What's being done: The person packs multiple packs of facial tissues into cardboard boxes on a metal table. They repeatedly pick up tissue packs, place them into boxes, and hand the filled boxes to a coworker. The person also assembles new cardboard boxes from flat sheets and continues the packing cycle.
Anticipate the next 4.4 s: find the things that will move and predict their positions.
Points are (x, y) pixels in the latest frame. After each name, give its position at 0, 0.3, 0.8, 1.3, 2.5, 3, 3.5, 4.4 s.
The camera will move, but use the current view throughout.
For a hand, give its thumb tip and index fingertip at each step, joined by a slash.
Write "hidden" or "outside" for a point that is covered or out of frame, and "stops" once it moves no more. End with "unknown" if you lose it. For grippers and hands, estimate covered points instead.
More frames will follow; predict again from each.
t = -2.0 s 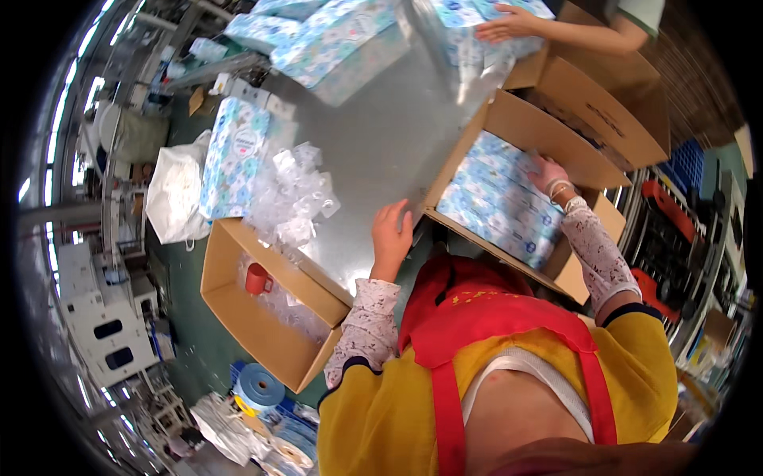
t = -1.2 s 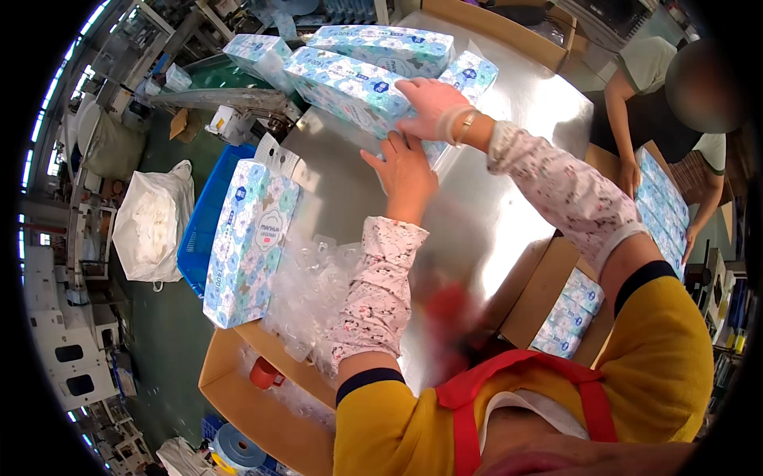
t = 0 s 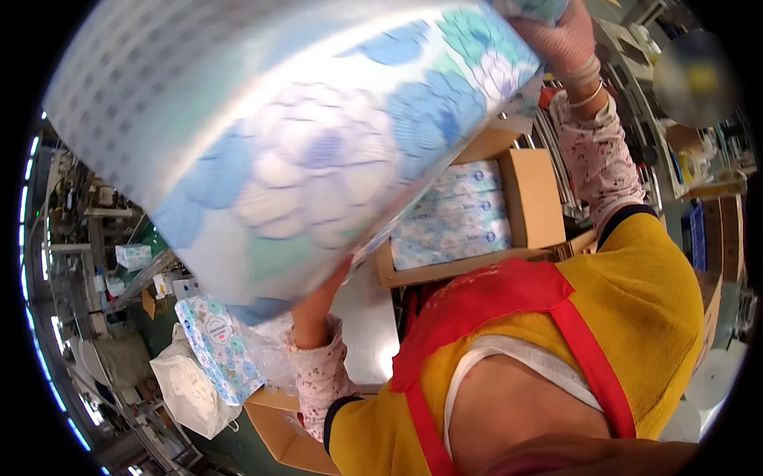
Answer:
brown printed cardboard box: (467, 212) (467, 212) (467, 212) (467, 212) (467, 212) (467, 212) (462, 213) (517, 180)
blue floral tissue pack: (310, 155) (464, 243) (467, 249) (467, 249) (467, 249) (467, 249) (467, 249) hidden
blue floral tissue pack: (531, 10) (581, 91) (448, 209) (462, 212) (462, 212) (462, 212) (462, 212) hidden
blue floral tissue pack: (189, 217) (189, 217) (194, 215) (224, 200) (468, 162) (462, 174) (459, 175) hidden
left hand: (354, 249)/(316, 214) (449, 256)/(470, 223) (236, 214)/(204, 222) (248, 239)/(250, 243) (464, 200)/(423, 159) (438, 201)/(424, 171) (427, 301)/(434, 257) (439, 204)/(412, 196)
right hand: (523, 11)/outside (606, 97)/(610, 49) (463, 222)/(440, 192) (413, 193)/(401, 175) (505, 182)/(499, 139) (514, 231)/(504, 183) (502, 210)/(507, 187) (522, 148)/(532, 141)

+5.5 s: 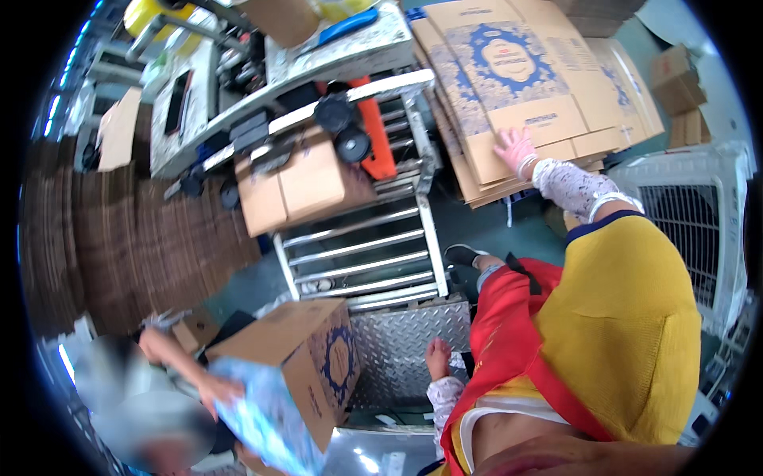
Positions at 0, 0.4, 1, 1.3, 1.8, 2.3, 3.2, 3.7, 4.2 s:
brown printed cardboard box: (519, 77) (532, 57) hidden outside outside outside (397, 442) (403, 376) (413, 439)
left hand: (436, 338)/(438, 338) (424, 339)/(424, 336) (478, 381)/(467, 373) (347, 466)/(328, 460) (382, 475)/outside (442, 462)/(401, 456) (384, 439)/(368, 441) (398, 404)/(398, 385) (410, 438)/(381, 446)
right hand: (509, 156)/(499, 144) (512, 125)/(500, 110) (550, 439)/(543, 453) (552, 327)/(524, 301) (505, 434)/(467, 406) (395, 394)/(394, 365) (351, 301)/(355, 288) (416, 248)/(417, 246) (412, 330)/(397, 317)

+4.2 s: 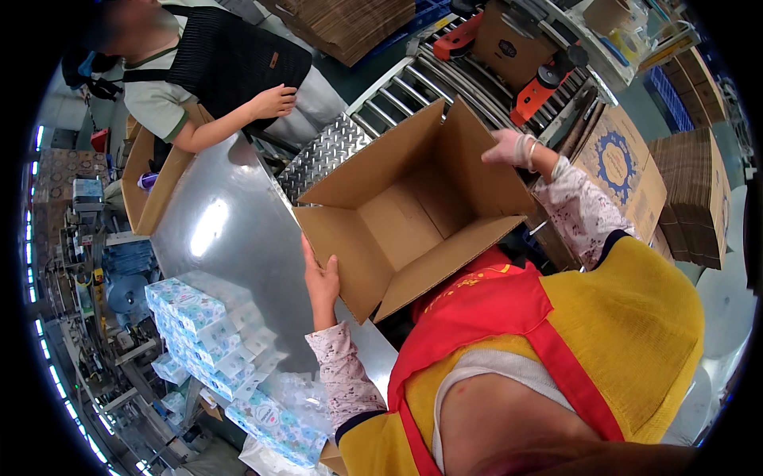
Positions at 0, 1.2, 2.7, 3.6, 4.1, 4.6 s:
brown printed cardboard box: (411, 214) (386, 238) stops
bunch of three floral tissue packs: (197, 324) (201, 334) (260, 320) (366, 261) (395, 237) (402, 234)
left hand: (329, 258)/(299, 235) (216, 366)/(222, 367) (383, 370)/(379, 335) (394, 303)/(372, 289) (376, 215)/(342, 220) (399, 264)/(377, 225)
right hand: (482, 162)/(479, 147) (214, 268)/(217, 258) (348, 198)/(231, 197) (376, 239)/(350, 193) (397, 211)/(384, 186) (441, 236)/(419, 201)

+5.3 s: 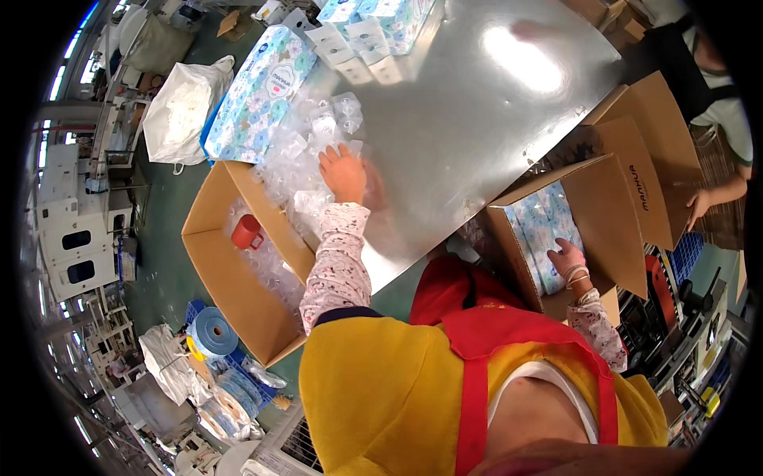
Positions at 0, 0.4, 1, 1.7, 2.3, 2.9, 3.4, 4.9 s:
small clear plastic hooks: (334, 145) (298, 132) hidden hidden hidden hidden hidden hidden
blue floral tissue pack: hidden hidden hidden hidden outside outside (465, 124) (511, 278)
blue floral tissue pack: hidden hidden hidden hidden outside outside (510, 55) (540, 237)
left hand: (358, 157)/(341, 145) (287, 140)/(294, 147) (529, 201)/(525, 202) (380, 165)/(376, 163) (401, 82)/(393, 64) (453, 69)/(453, 40) (463, 139)/(495, 139) (440, 13)/(417, 10)
right hand: (548, 253)/(557, 241) (549, 265)/(556, 253) (570, 288)/(576, 277) (577, 267)/(582, 257) (507, 110)/(511, 86) (466, 22)/(481, 8) (514, 55)/(534, 38) (540, 251)/(553, 224)

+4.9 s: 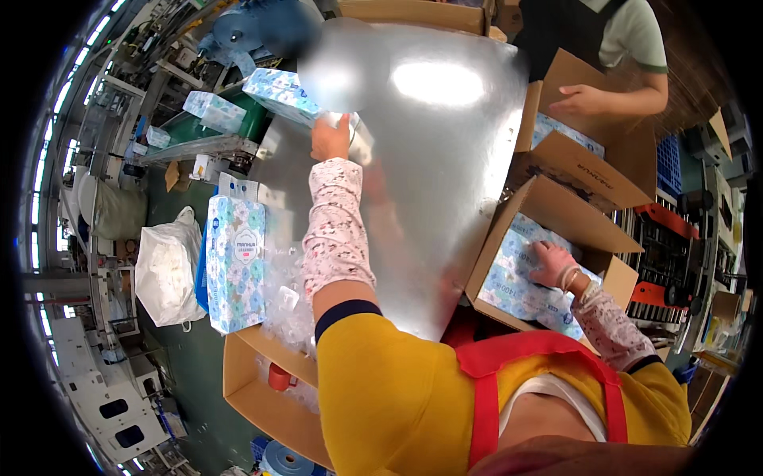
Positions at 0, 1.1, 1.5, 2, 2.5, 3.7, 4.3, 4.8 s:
brown printed cardboard box: (546, 264) (546, 264) (546, 264) (546, 264) (546, 264) (577, 269) (653, 255) (690, 264)
blue floral tissue pack: (531, 262) (544, 274) (544, 274) (544, 274) (544, 274) hidden hidden hidden
blue floral tissue pack: (292, 98) (607, 227) (596, 232) (628, 246) (622, 244) hidden hidden hidden
left hand: (345, 116)/(325, 122) (497, 247)/(491, 241) (588, 254)/(563, 196) (604, 281)/(606, 232) (599, 222)/(574, 201) (543, 231)/(530, 200) (591, 246)/(572, 224) (625, 219)/(616, 202)
right hand: (536, 275)/(536, 245) (582, 253)/(596, 225) (572, 257)/(586, 231) (592, 272)/(607, 253) (596, 274)/(606, 252) (563, 305)/(582, 289) (627, 235)/(641, 229) (639, 275)/(649, 271)

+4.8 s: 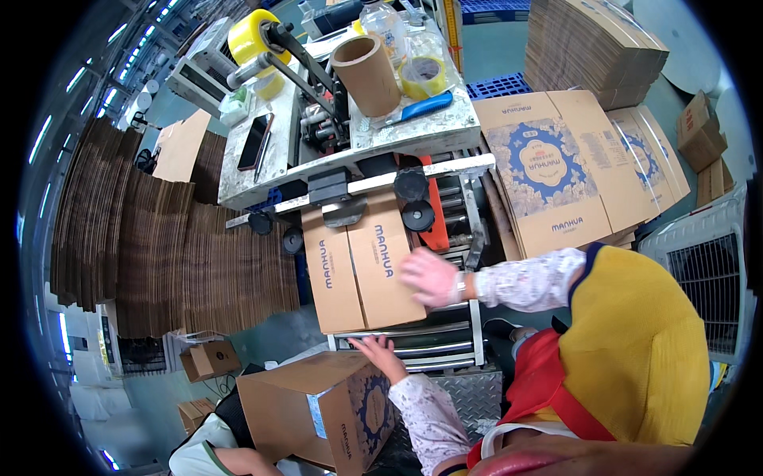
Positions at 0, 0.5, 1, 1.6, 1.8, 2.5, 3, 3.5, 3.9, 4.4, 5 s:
brown printed cardboard box: (361, 262) (393, 240) (393, 240) hidden hidden hidden hidden hidden hidden hidden hidden
brown printed cardboard box: (560, 167) (559, 170) (640, 279) outside outside outside (465, 457) (461, 451) (440, 431) outside (435, 456)
left hand: (364, 338)/(351, 339) (486, 390)/(486, 388) (508, 393)/(477, 380) outside outside outside outside/(491, 455) (426, 462)/(400, 468) outside outside/(395, 475) outside
right hand: (418, 297)/(407, 278) (534, 260)/(520, 237) (567, 370)/(565, 361) (534, 433)/(524, 422) outside (465, 449)/(452, 417) (468, 449)/(462, 434) (461, 427)/(443, 419) (476, 313)/(487, 318) outside (474, 372)/(468, 360)

